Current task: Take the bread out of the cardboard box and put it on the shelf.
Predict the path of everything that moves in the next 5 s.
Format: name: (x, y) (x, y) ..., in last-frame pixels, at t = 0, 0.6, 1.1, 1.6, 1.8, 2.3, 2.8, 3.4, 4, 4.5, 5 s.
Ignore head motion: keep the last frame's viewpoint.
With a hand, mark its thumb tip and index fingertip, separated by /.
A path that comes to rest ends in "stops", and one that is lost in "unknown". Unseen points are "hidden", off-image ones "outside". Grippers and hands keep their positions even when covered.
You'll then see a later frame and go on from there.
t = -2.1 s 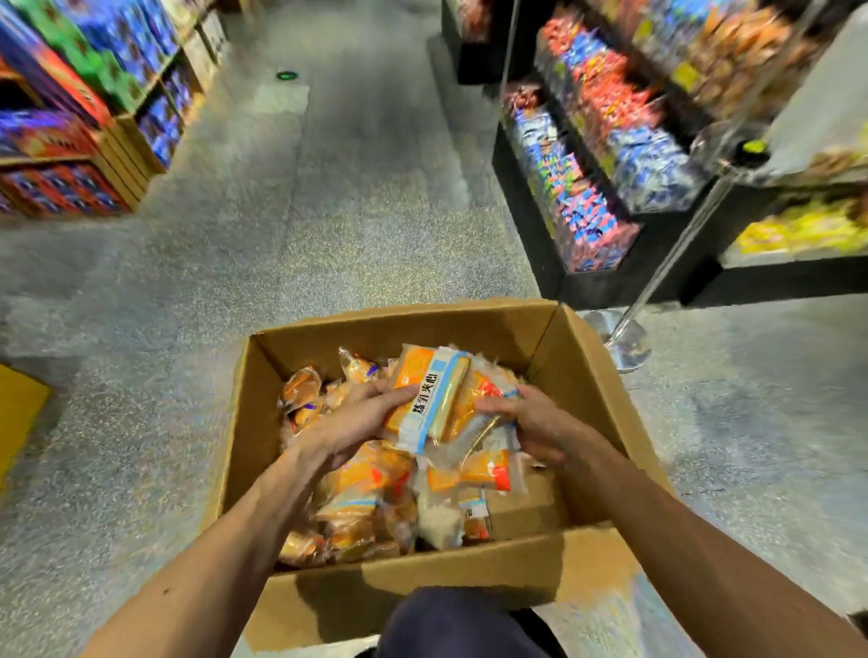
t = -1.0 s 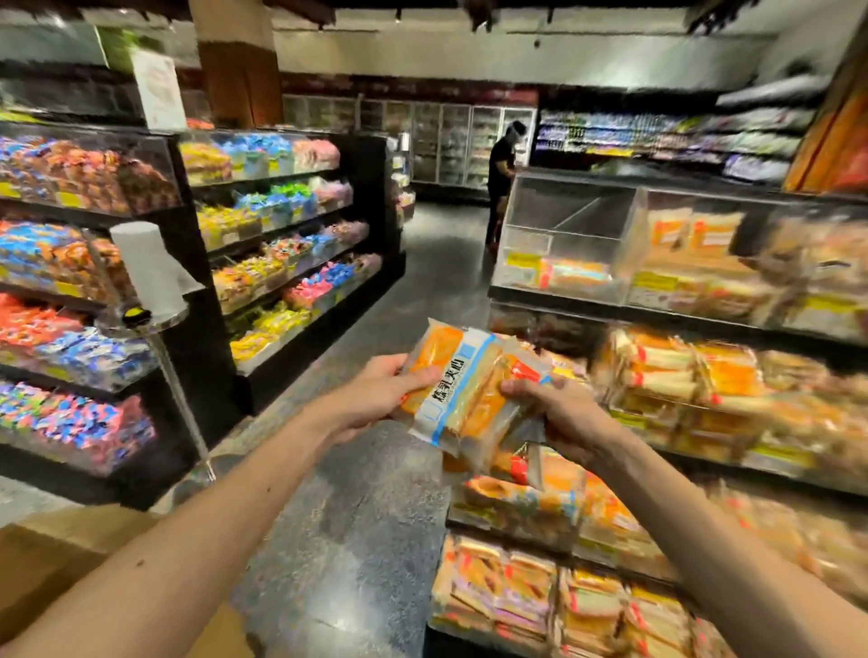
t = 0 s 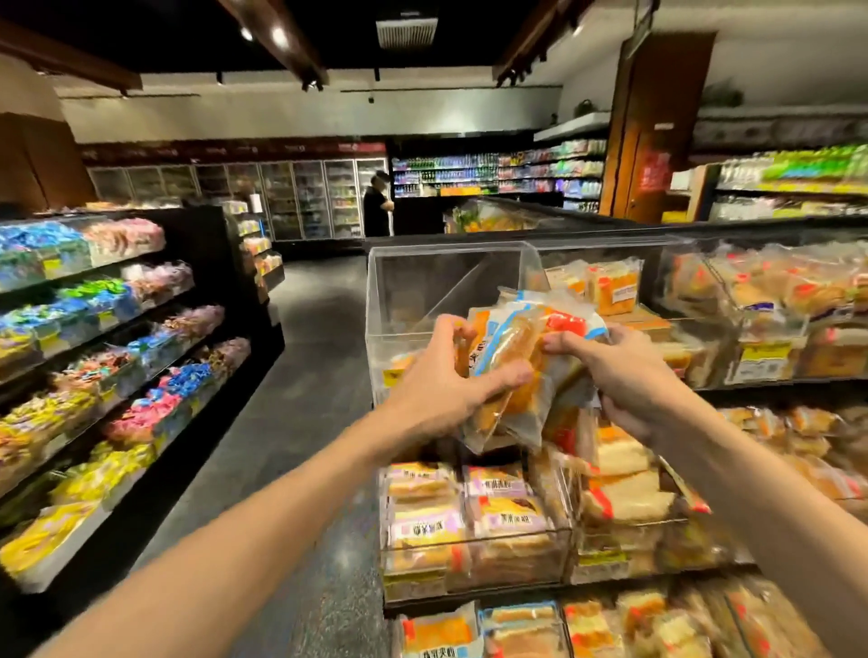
blue-label sandwich bread pack: (505, 369) (474, 286) (483, 331) (491, 373) stops
blue-label sandwich bread pack: (567, 339) (575, 259) (551, 258) (539, 259) (517, 244) (449, 240) (423, 304) (413, 340) (411, 357) stops
blue-label sandwich bread pack: (563, 418) (575, 332) (561, 325) (553, 327) (532, 313) (485, 306) (512, 310) (501, 313) (456, 301) (432, 342) (417, 342)
blue-label sandwich bread pack: hidden (606, 306) (608, 312) (604, 306) (578, 290) (500, 275) (529, 275) (518, 281) (509, 262) (502, 278) (495, 283)
left hand: (533, 368)/(482, 339) (496, 278)/(471, 263) unknown
right hand: (541, 341)/(541, 335) (600, 264)/(597, 272) (595, 266)/(594, 276) (580, 266)/(583, 275) (559, 253)/(558, 258) (494, 250)/(499, 263) (531, 262)/(538, 270) (519, 268)/(526, 277) (510, 252)/(518, 257) (501, 269)/(509, 270) (497, 274)/(503, 276)

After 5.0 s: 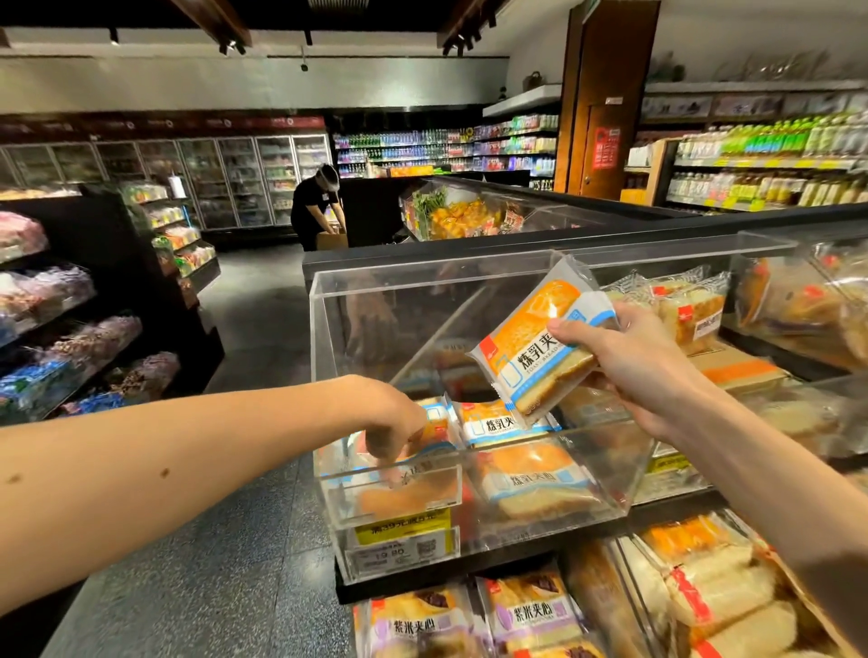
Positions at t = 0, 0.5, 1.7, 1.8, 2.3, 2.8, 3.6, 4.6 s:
blue-label sandwich bread pack: (542, 339) (516, 346) (504, 403) (502, 400) (494, 400) stops
left hand: (399, 482)/(401, 449) (503, 357)/(497, 374) (477, 393)/(464, 377) (478, 394)/(458, 392) unknown
right hand: (546, 324)/(552, 323) (515, 340)/(550, 315) (509, 379)/(526, 370) (519, 372)/(522, 368) unknown

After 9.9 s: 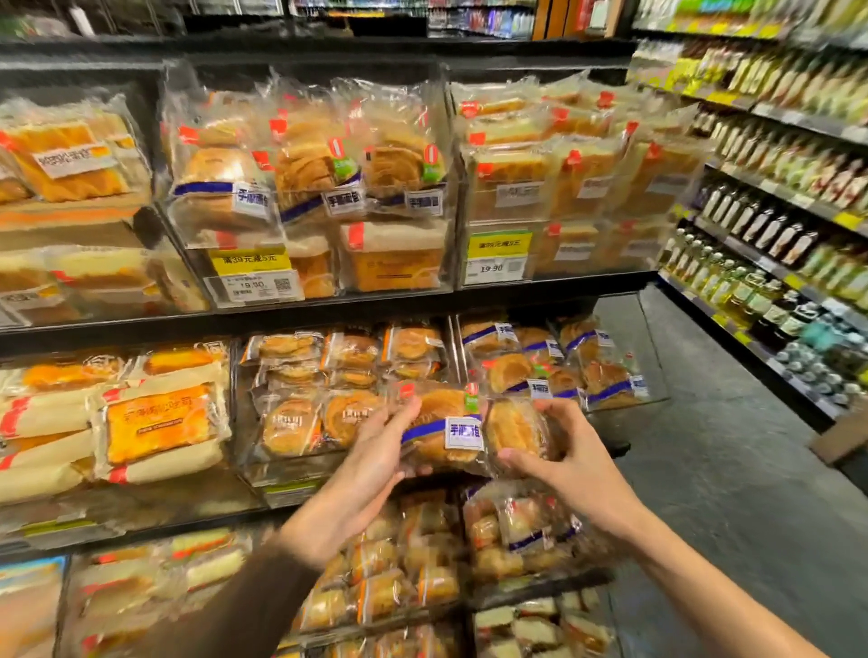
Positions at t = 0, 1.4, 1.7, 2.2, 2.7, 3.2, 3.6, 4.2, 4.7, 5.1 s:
wrapped round bread with purple stripe: (442, 427) (561, 327) (571, 322) (567, 323) (567, 323) (567, 323) (567, 323) (567, 323) hidden hidden
wrapped round bread with purple stripe: (517, 433) (672, 351) (668, 351) (659, 378) (642, 375) (614, 329) (610, 320) (620, 316) hidden hidden
left hand: (421, 400)/(427, 400) (544, 347)/(550, 326) (563, 348)/(548, 328) (659, 360)/(633, 347) (641, 366)/(596, 362) (605, 350)/(589, 317) (603, 327)/(583, 302) (595, 336)/(597, 331) outside unknown
right hand: (499, 458)/(528, 405) (655, 374)/(679, 337) (670, 352)/(666, 350) (673, 351)/(634, 378) (649, 404)/(652, 360) (624, 354)/(628, 326) (623, 330)/(628, 328) (626, 349)/(636, 336) outside unknown

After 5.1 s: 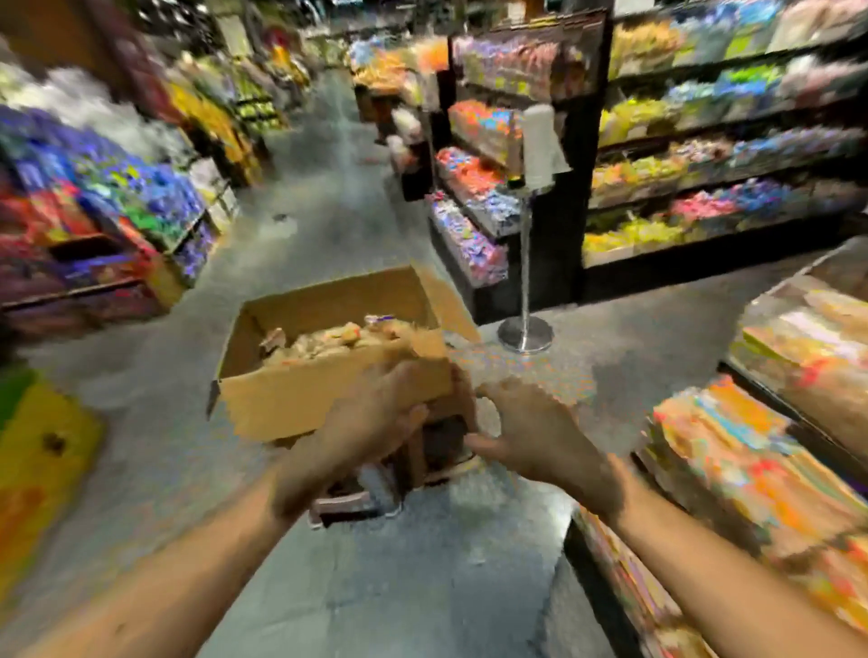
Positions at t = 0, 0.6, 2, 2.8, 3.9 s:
wrapped golden round bun: hidden hidden (291, 386) (291, 386) (306, 356)
bunch of wrapped round buns: hidden hidden (266, 377) (303, 350) (323, 340)
left hand: (421, 412)/(420, 365) (308, 341)/(297, 337) (267, 376)/(255, 379) (300, 358)/(302, 342) (300, 335)/(292, 334)
right hand: (462, 438)/(473, 396) (327, 333)/(335, 323) (274, 377)/(281, 384) (297, 336)/(299, 355) (308, 321)/(329, 339)

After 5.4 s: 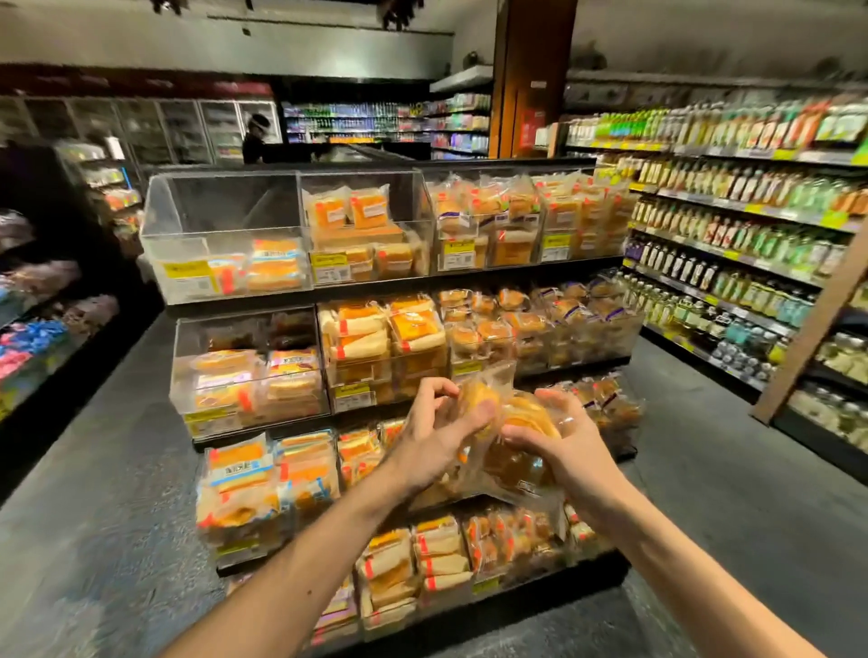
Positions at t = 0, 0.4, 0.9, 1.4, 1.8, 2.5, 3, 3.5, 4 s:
wrapped golden round bun: (477, 404) (498, 344) (514, 329) (516, 310) (512, 306) (486, 306) (487, 309) (487, 304) (488, 300)
bunch of wrapped round buns: (521, 448) (546, 364) (556, 326) (586, 298) (590, 295) (578, 294) (573, 296) (568, 291) (560, 289)
left hand: (496, 404)/(466, 395) (520, 336)/(489, 336) (531, 306)/(510, 321) (519, 316)/(524, 287) (506, 319)/(527, 286) (483, 299)/(498, 286) (494, 312)/(495, 287) (491, 295)/(494, 287) (493, 297)/(488, 285)
right hand: (500, 434)/(528, 393) (532, 353)/(552, 340) (552, 311)/(559, 311) (584, 284)/(577, 284) (588, 282)/(581, 285) (575, 282)/(570, 282) (570, 287)/(565, 281) (565, 281)/(561, 276) (555, 275)/(548, 277)

